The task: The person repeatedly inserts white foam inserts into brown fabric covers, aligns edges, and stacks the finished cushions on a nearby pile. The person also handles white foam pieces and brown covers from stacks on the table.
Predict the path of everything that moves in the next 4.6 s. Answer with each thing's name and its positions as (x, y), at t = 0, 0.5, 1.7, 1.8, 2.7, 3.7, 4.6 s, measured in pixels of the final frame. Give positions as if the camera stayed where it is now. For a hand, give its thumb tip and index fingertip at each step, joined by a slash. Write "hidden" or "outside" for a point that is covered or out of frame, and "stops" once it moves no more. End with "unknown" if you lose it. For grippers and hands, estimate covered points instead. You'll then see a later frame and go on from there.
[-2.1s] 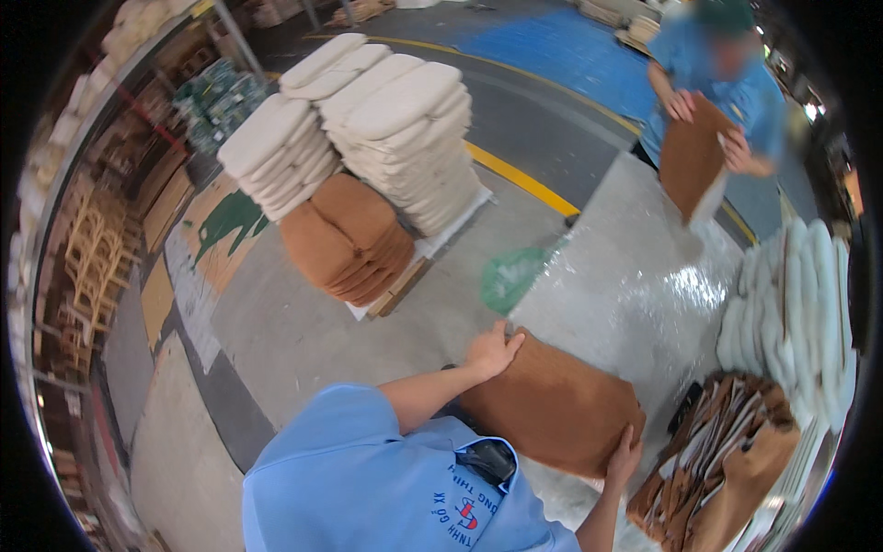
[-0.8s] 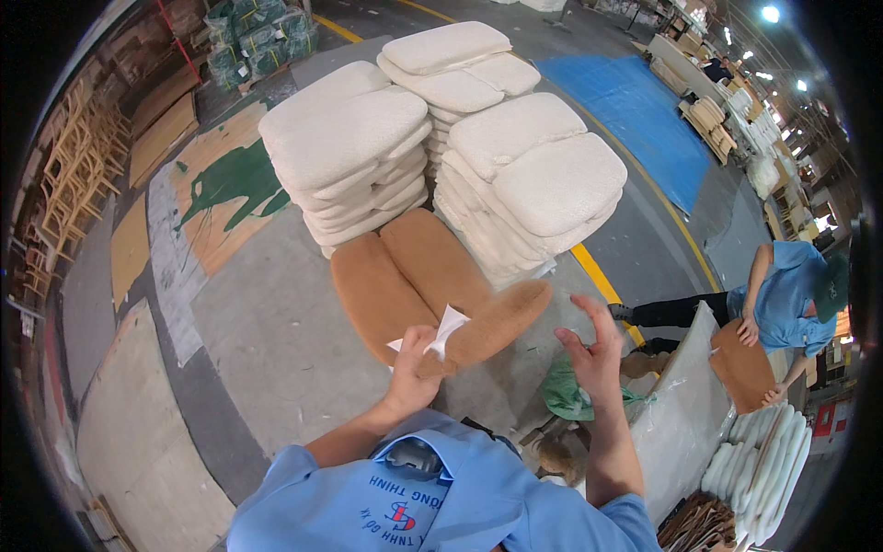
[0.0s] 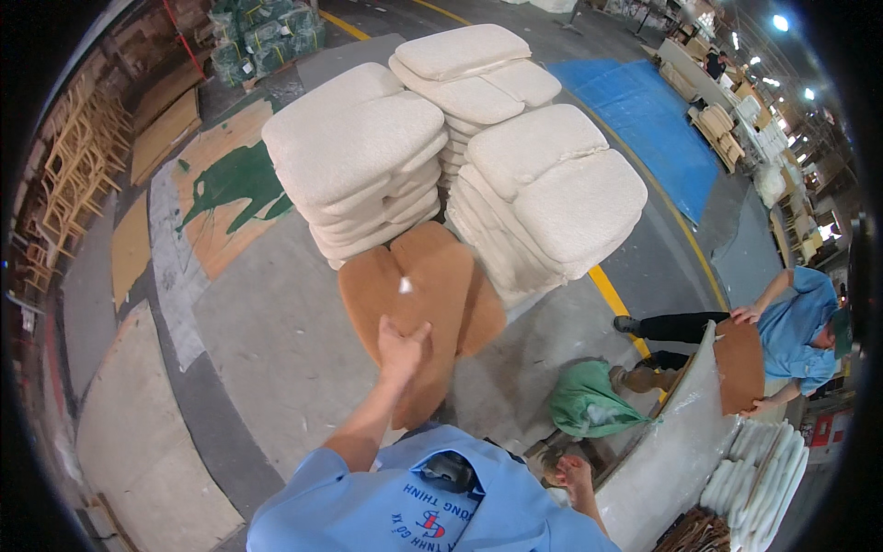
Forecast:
brown covered cushion: (428, 315) (407, 265) (487, 351) stops
left hand: (425, 321)/(413, 305) (367, 285)/(374, 282) (478, 348)/(475, 344) (510, 369)/(507, 365) (554, 533)/(542, 527) (622, 518)/(611, 515) (631, 531)/(623, 520)
right hand: (557, 459)/(557, 457) (547, 471)/(548, 469) (533, 474)/(532, 475) (518, 489)/(516, 491) outside outside outside

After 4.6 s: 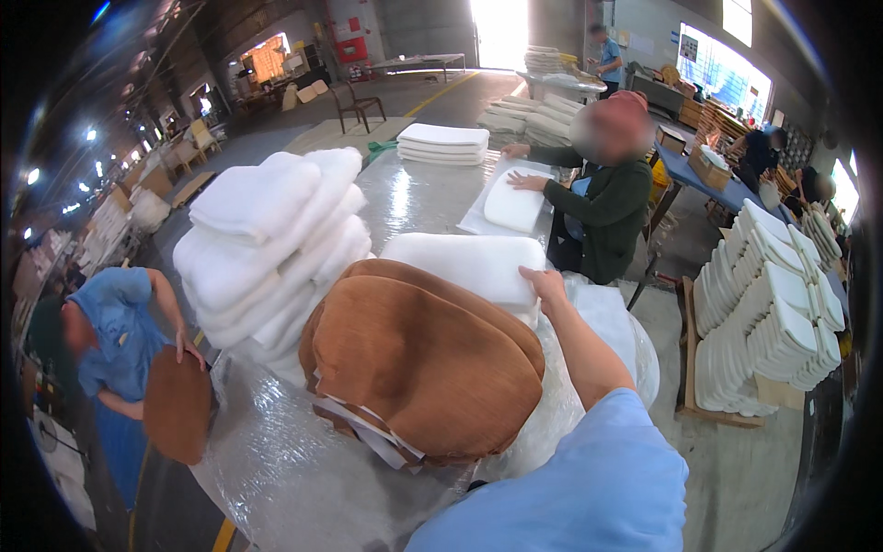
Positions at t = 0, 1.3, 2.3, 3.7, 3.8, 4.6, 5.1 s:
white foam insert: (462, 261) (320, 550) outside outside outside outside outside
brown fabric cover: (425, 359) (425, 359) (425, 359) (352, 436) (344, 437) (310, 493) (310, 493)
left hand: (362, 540)/(362, 537) outside/(258, 548) outside outside outside outside outside
right hand: (511, 271)/(518, 274) (460, 515)/(462, 467) (369, 500)/(365, 481) (262, 451)/(259, 450) (259, 458)/(256, 457) (393, 490)/(404, 482) (422, 498)/(404, 499)

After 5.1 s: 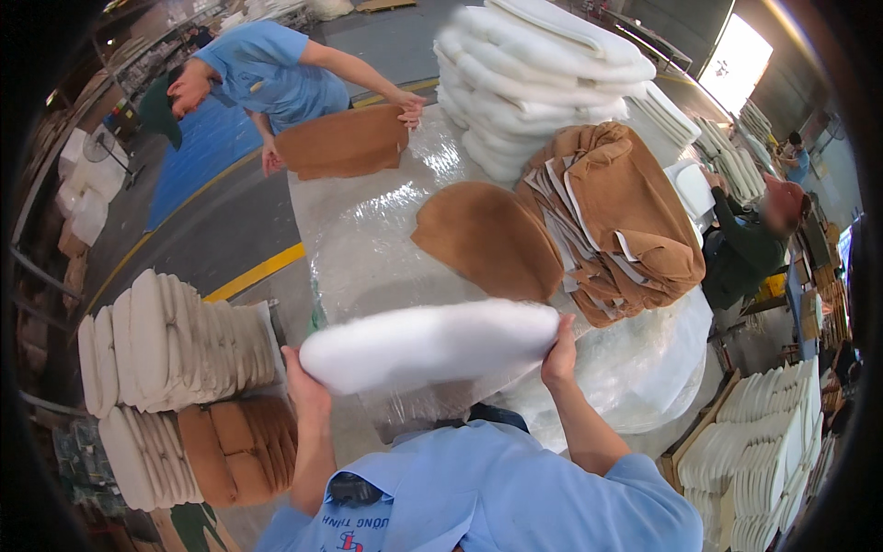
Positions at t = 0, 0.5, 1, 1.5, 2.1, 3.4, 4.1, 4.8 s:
white foam insert: (430, 346) (461, 358) hidden hidden (441, 352) (455, 339) (438, 360) (427, 368)
brown fabric cover: (487, 240) (487, 240) (487, 240) (487, 240) (487, 240) (493, 230) (455, 287) (461, 281)
left hand: (280, 348)/(307, 341) (391, 348)/(368, 306) (417, 363)/(409, 309) (420, 364)/(412, 316) (426, 361)/(415, 313) (412, 368)/(415, 346) (424, 389)/(425, 367) (432, 392)/(426, 377)
right hand: (569, 314)/(542, 309) (557, 313)/(547, 309) (241, 178)/(239, 131) (191, 202)/(207, 172) (460, 321)/(476, 327) (510, 213)/(516, 201) (465, 261)/(467, 255) (433, 291)/(434, 293)

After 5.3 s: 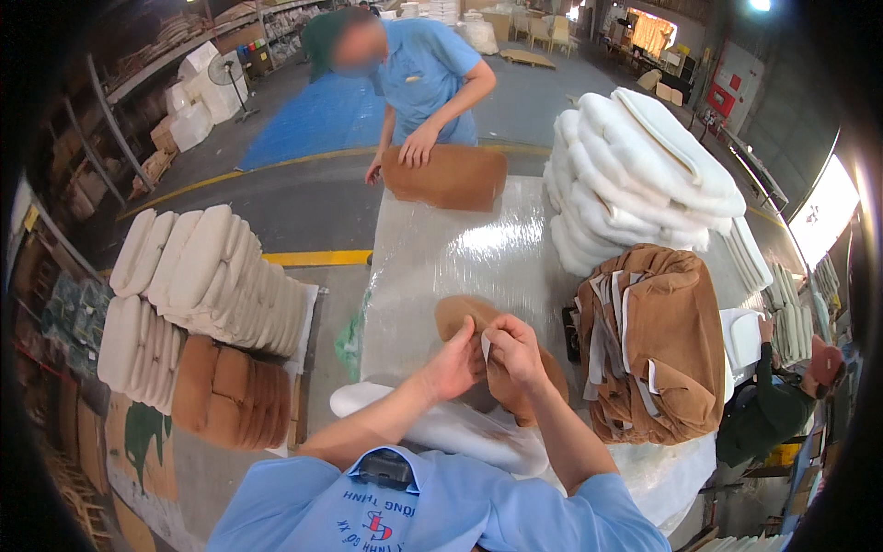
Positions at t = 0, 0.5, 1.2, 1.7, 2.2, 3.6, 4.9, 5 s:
brown fabric cover: (499, 355) (484, 263) (510, 317) (508, 426) (508, 406) (481, 416) (435, 406) (437, 405)
left hand: (468, 314)/(500, 331) (454, 240)/(482, 235) (465, 311)/(502, 296) (438, 381)/(470, 374) (406, 376)/(421, 390) (414, 394)/(431, 371) (361, 410)/(376, 408) (359, 408)/(370, 404)
right hand: (490, 329)/(489, 332) (516, 333)/(519, 325) (551, 322)/(543, 312) (635, 444)/(627, 447) (454, 357)/(457, 357) (427, 382)/(427, 387) (370, 374)/(378, 386) (371, 378)/(379, 389)

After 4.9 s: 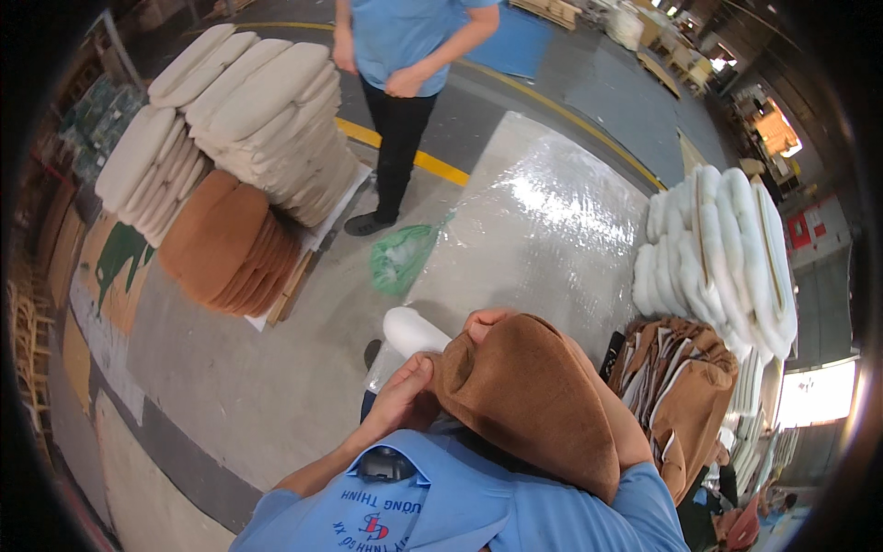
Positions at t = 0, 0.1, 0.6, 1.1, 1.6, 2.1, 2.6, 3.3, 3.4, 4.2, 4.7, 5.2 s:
brown fabric cover: (527, 400) (523, 396) (505, 393) (486, 372) (442, 354) (448, 363) (466, 363) (455, 368) (442, 365) (450, 405) (434, 408) (443, 407)
left hand: (426, 359)/(441, 362) (418, 352)/(433, 352) (405, 346)/(418, 342) (386, 333)/(400, 333) (393, 312)/(389, 299) (378, 329)/(388, 318) (377, 326)/(389, 318) (396, 322)/(410, 321) (393, 318)/(408, 318) (486, 303)/(510, 336) (463, 393)/(473, 393) (488, 382)/(493, 379)
right hand: (471, 331)/(469, 346) (465, 334)/(461, 346) (460, 338)/(453, 338) (435, 318)/(424, 315) (404, 284)/(405, 288) (555, 377)/(543, 354) (551, 436)/(556, 423) (507, 467)/(518, 449) (489, 478)/(498, 461) (425, 457)/(434, 454) (406, 461)/(421, 461) (409, 466)/(420, 463)

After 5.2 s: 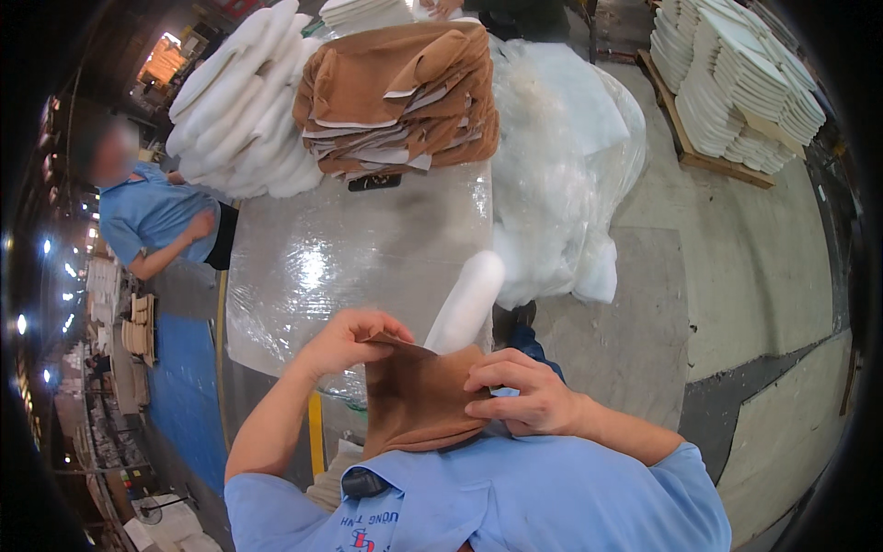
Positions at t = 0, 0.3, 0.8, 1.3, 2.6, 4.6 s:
brown fabric cover: (421, 397) (420, 398) (426, 402) (430, 416) (422, 395) (414, 387)
left hand: (394, 353)/(391, 347) (422, 332)/(445, 336) (448, 356)/(453, 333) (443, 377)/(461, 353) (475, 364)/(467, 360) (464, 361)/(441, 349)
right hand: (495, 404)/(473, 410) (476, 408)/(465, 410) (507, 339)/(484, 308) (461, 382)/(446, 377) (469, 376)/(489, 368) (472, 360)/(479, 351)

